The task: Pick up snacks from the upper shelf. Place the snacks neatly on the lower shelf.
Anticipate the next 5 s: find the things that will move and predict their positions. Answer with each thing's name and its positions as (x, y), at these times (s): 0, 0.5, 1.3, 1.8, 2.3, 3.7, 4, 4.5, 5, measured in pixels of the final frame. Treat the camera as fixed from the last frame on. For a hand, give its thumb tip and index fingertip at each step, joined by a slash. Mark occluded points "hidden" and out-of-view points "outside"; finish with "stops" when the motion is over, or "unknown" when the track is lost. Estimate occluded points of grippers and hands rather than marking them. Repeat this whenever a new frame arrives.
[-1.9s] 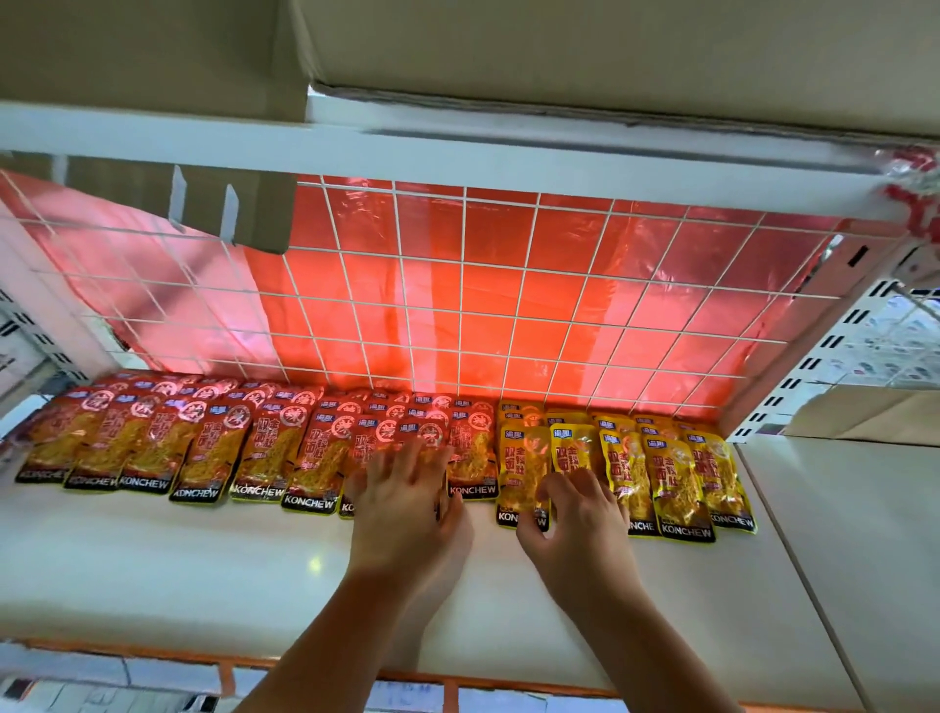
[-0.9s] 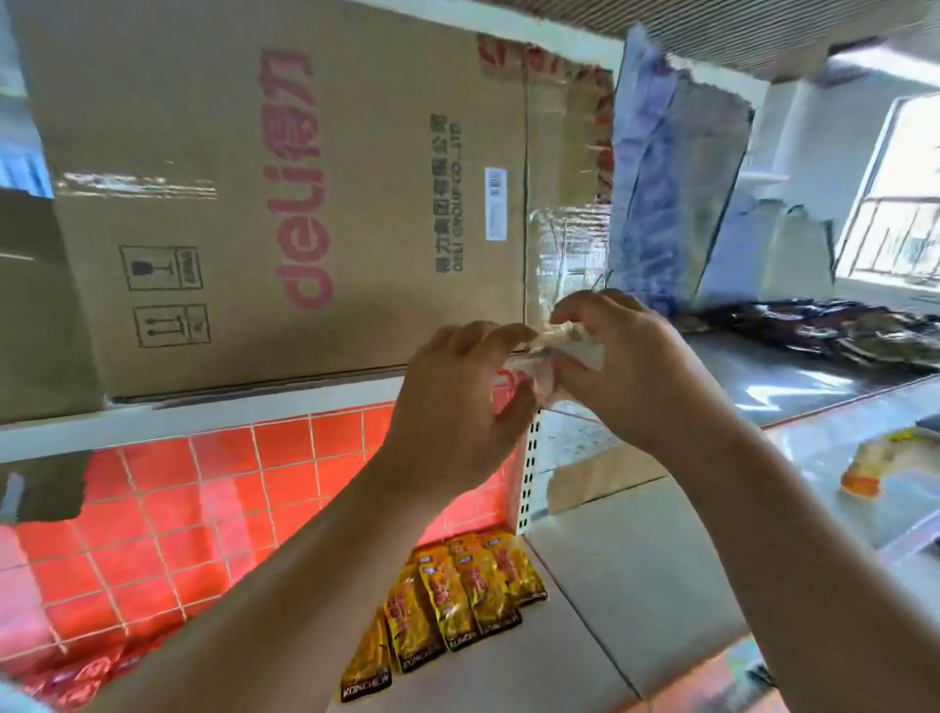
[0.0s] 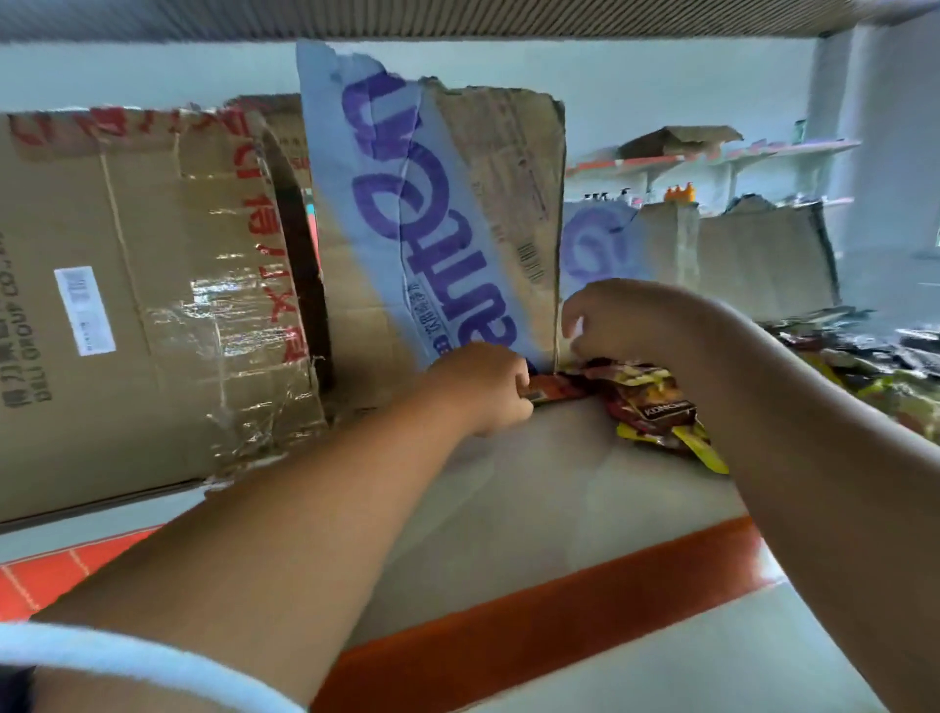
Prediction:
red KONCHEW snack packet: (549, 388) (524, 380) (442, 448) (426, 475) (366, 512) outside outside outside outside
red KONCHEW snack packet: (640, 387) (637, 398) (567, 439) (548, 459) (473, 502) outside outside outside outside
left hand: (526, 404)/(524, 388) (500, 361)/(497, 375) (479, 454)/(456, 438) (436, 495)/(424, 477) (372, 539)/(364, 515) outside outside outside outside
right hand: (581, 345)/(576, 345) (597, 377)/(600, 358) (555, 467)/(552, 429) (531, 484)/(521, 454) (467, 521)/(462, 485) outside outside outside outside

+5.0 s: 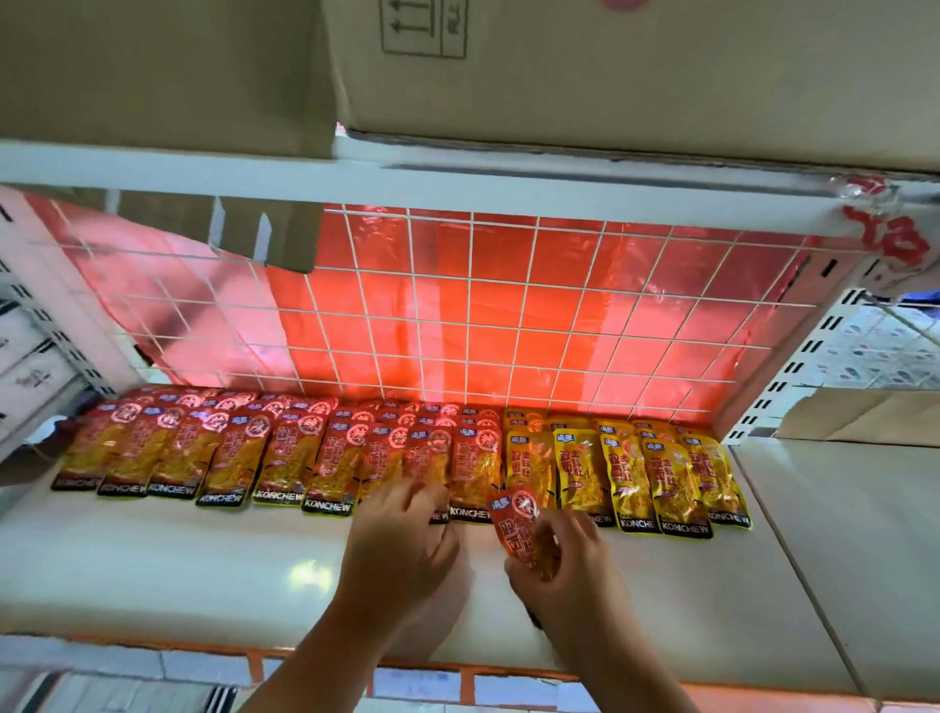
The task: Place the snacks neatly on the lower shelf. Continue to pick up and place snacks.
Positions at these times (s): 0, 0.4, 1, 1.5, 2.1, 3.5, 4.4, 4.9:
red KONCHEW snack packet: (524, 541) (430, 500) (227, 463) (108, 445) (96, 447) (19, 425) hidden hidden
left hand: (450, 521)/(441, 497) (416, 529)/(409, 510) (246, 500)/(198, 457) (118, 473)/(87, 441) (113, 467)/(72, 439) (99, 440)/(66, 398) outside outside
right hand: (502, 559)/(530, 531) (409, 527)/(444, 509) (224, 481)/(222, 466) (92, 472)/(101, 448) (120, 504)/(161, 469) (209, 496)/(247, 457) unknown

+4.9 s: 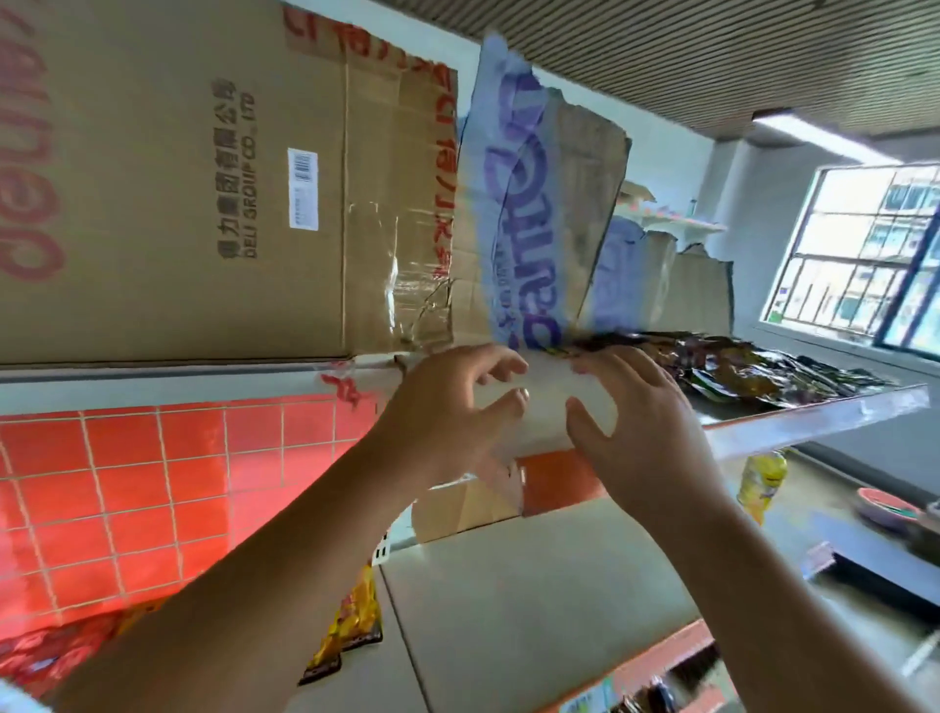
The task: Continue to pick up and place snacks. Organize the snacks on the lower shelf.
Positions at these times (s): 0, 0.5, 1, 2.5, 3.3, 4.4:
red KONCHEW snack packet: hidden hidden (597, 345) (535, 379) (493, 404) outside
red KONCHEW snack packet: hidden (624, 345) (649, 370) (623, 383) (595, 395) outside
left hand: (524, 392)/(531, 366) (596, 337)/(594, 330) (597, 343)/(583, 344) (563, 391)/(536, 366) (530, 411)/(496, 385) outside
right hand: (570, 407)/(575, 368) (618, 343)/(635, 342) (639, 357)/(623, 347) (626, 392)/(605, 368) (587, 382)/(595, 385) outside

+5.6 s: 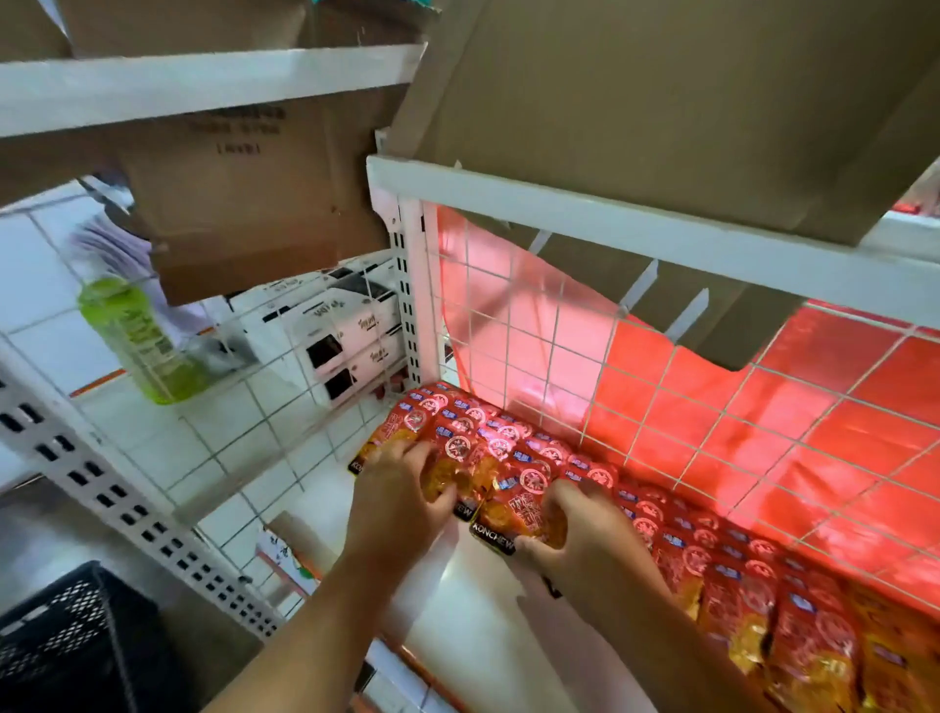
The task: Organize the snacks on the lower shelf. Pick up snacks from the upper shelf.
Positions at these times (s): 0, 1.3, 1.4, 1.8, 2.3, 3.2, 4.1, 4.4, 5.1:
red KONCHEW snack packet: (445, 459) (393, 435) (394, 432) (393, 433) (392, 433) (392, 434) (393, 471) (393, 471) hidden
red KONCHEW snack packet: (517, 500) (417, 449) (420, 448) (419, 458) (413, 457) (407, 458) (415, 492) (415, 492) hidden
left hand: (456, 489)/(432, 450) (421, 473)/(423, 446) (423, 475)/(426, 447) (423, 477)/(425, 448) (426, 478)/(423, 447) (424, 477)/(423, 448) (459, 452)/(466, 420) (560, 487)/(569, 434) unknown
right hand: (511, 537)/(547, 521) (438, 467)/(474, 469) (439, 467)/(478, 469) (452, 481)/(481, 471) (463, 494)/(471, 471) (458, 487)/(455, 450) (481, 470)/(496, 434) (595, 527)/(602, 475) unknown

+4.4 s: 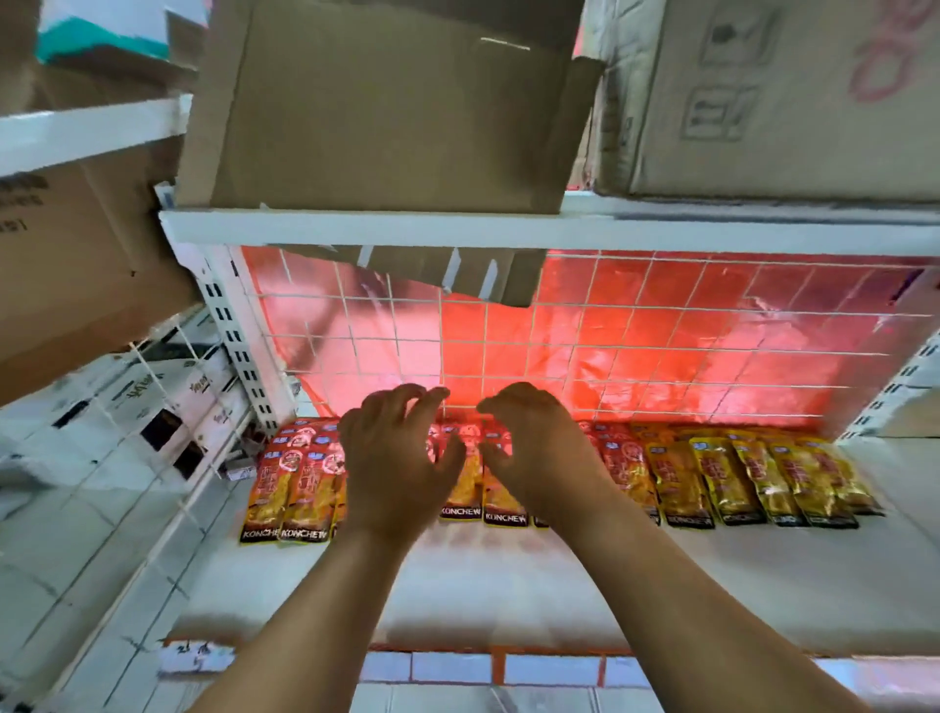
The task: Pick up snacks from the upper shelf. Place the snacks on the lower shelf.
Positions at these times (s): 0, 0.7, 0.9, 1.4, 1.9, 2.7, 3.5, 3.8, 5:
left hand: (450, 435)/(441, 395) outside outside outside outside outside outside outside outside
right hand: (485, 447)/(475, 411) outside outside outside outside outside outside outside outside

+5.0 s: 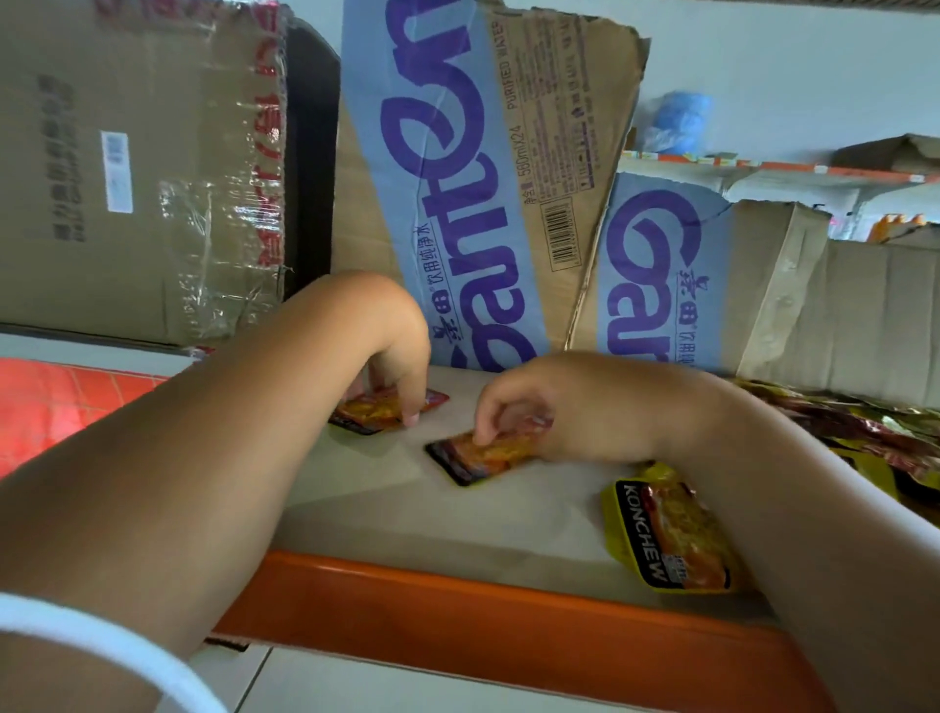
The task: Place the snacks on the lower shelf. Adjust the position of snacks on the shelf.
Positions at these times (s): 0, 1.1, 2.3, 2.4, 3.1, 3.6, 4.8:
red KONCHEW snack packet: (385, 409) (180, 433) outside outside outside outside outside
red KONCHEW snack packet: (488, 451) (360, 466) outside outside outside outside outside
left hand: (408, 434)/(401, 390) (190, 447)/(209, 411) outside outside outside outside outside
right hand: (525, 450)/(476, 443) (298, 454)/(351, 428) outside outside outside outside outside

